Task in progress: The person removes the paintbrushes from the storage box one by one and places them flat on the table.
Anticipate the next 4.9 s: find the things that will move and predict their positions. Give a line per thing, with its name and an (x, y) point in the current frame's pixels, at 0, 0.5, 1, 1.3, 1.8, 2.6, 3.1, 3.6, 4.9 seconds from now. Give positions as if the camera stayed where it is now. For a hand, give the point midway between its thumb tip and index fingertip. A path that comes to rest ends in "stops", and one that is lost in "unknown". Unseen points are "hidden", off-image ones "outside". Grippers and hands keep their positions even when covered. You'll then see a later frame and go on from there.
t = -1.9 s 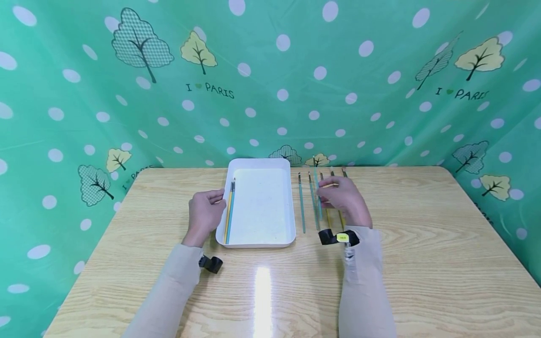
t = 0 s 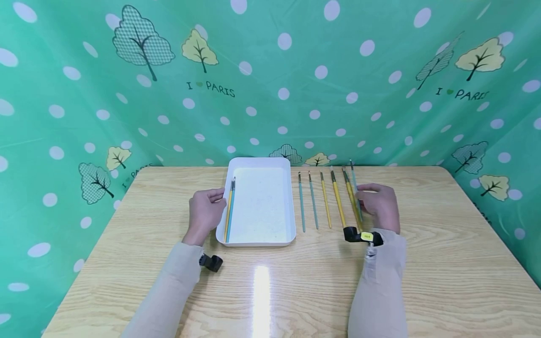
teal paintbrush: (356, 190) (363, 192) (366, 198) stops
right hand: (356, 193) (364, 195) (367, 199) (365, 201) (367, 203) (362, 193) (338, 187) (317, 183) (268, 194)

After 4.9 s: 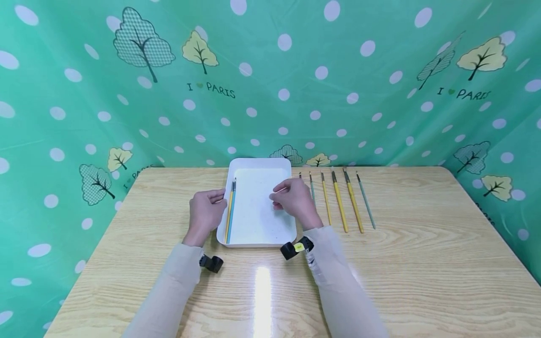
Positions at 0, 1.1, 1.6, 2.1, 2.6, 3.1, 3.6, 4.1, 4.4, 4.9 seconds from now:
yellow paintbrush: (230, 210) (230, 210) (230, 210) (228, 211) (228, 209) (232, 207) (241, 202) (244, 202) (248, 199) (256, 193)
right hand: (269, 195) (234, 208) (226, 215) (222, 222) (220, 226) (226, 220) (235, 215) (240, 213) (243, 209) (251, 203)

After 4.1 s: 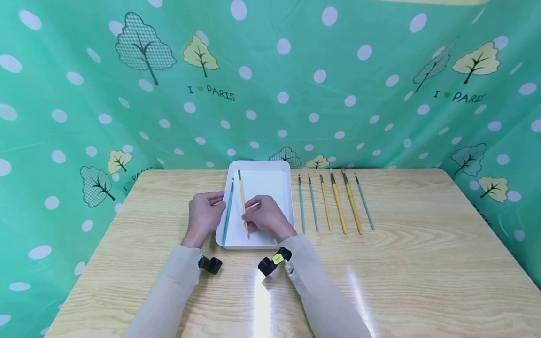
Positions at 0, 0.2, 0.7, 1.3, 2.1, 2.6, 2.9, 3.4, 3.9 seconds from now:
yellow paintbrush: (243, 204) (247, 200) (255, 195) (265, 189) (275, 187) (283, 187) (289, 185) (299, 185) (308, 185)
right hand: (239, 214) (243, 210) (250, 205) (260, 200) (272, 197) (280, 195) (286, 193) (296, 192) (307, 192)

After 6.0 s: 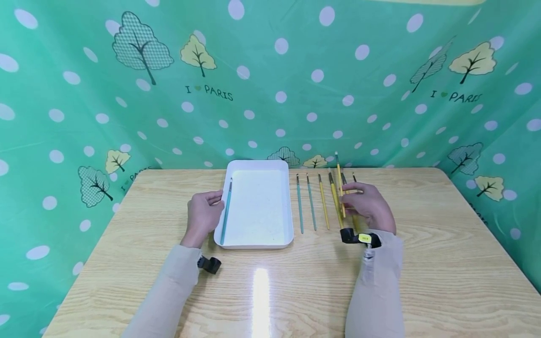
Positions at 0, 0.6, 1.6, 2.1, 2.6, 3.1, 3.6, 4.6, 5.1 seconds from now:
yellow paintbrush: (341, 186) (352, 187) (368, 187) (373, 190) (375, 193) stops
right hand: (339, 194) (351, 195) (369, 196) (376, 202) (379, 204) (378, 207) stops

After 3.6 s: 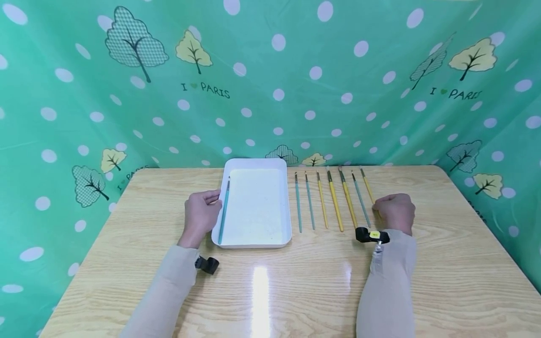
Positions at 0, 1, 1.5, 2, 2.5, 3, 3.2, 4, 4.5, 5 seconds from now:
right hand: (377, 208) (377, 208) (377, 208) (368, 200) (352, 194) (336, 188) (329, 188) (302, 186) (288, 187) (274, 190)

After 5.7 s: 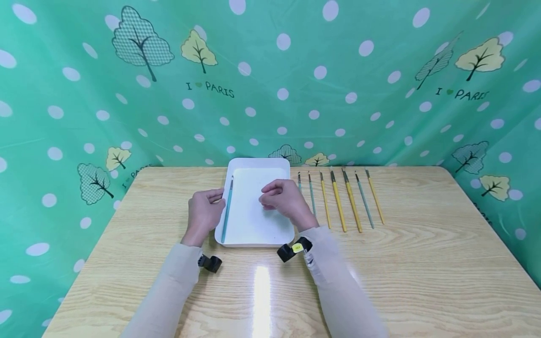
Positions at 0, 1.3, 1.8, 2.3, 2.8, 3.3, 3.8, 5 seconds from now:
teal paintbrush: (227, 209) (227, 209) (228, 209) (227, 209) (228, 208) (233, 204) (234, 199) (272, 191)
right hand: (258, 197) (226, 217) (224, 216) (223, 218) (220, 221) (225, 219) (228, 214) (271, 202)

